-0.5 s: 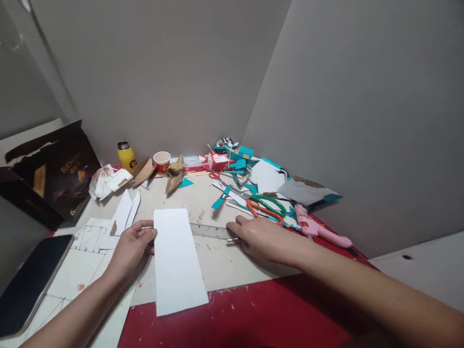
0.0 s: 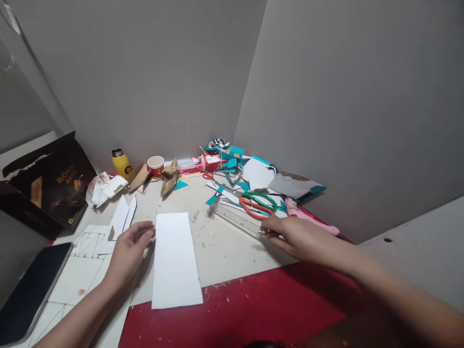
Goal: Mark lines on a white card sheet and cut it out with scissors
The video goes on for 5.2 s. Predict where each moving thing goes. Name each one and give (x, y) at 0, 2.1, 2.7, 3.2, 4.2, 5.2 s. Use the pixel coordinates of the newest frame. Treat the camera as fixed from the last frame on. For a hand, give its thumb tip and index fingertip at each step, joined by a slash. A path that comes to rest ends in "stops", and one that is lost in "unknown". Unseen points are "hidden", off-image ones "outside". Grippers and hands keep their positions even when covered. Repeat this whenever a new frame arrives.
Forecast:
clear plastic ruler: (238, 219) (228, 233) (212, 228) (206, 233) (203, 214) (194, 222)
red pen: (267, 232) (265, 234) (256, 235) (251, 236) (263, 215) (243, 166)
white rectangular card sheet: (175, 259) (175, 259) (183, 257) (183, 250) stops
left hand: (156, 228)/(155, 224) (170, 316)/(174, 274) (204, 288)/(196, 246) (179, 215)/(178, 215) (164, 225)/(172, 217) (179, 237)/(180, 219)
right hand: (268, 233)/(270, 242) (240, 222)/(234, 221) (232, 229)/(218, 227) (231, 236)/(219, 238) (238, 197)/(231, 192) (224, 162)/(225, 162)

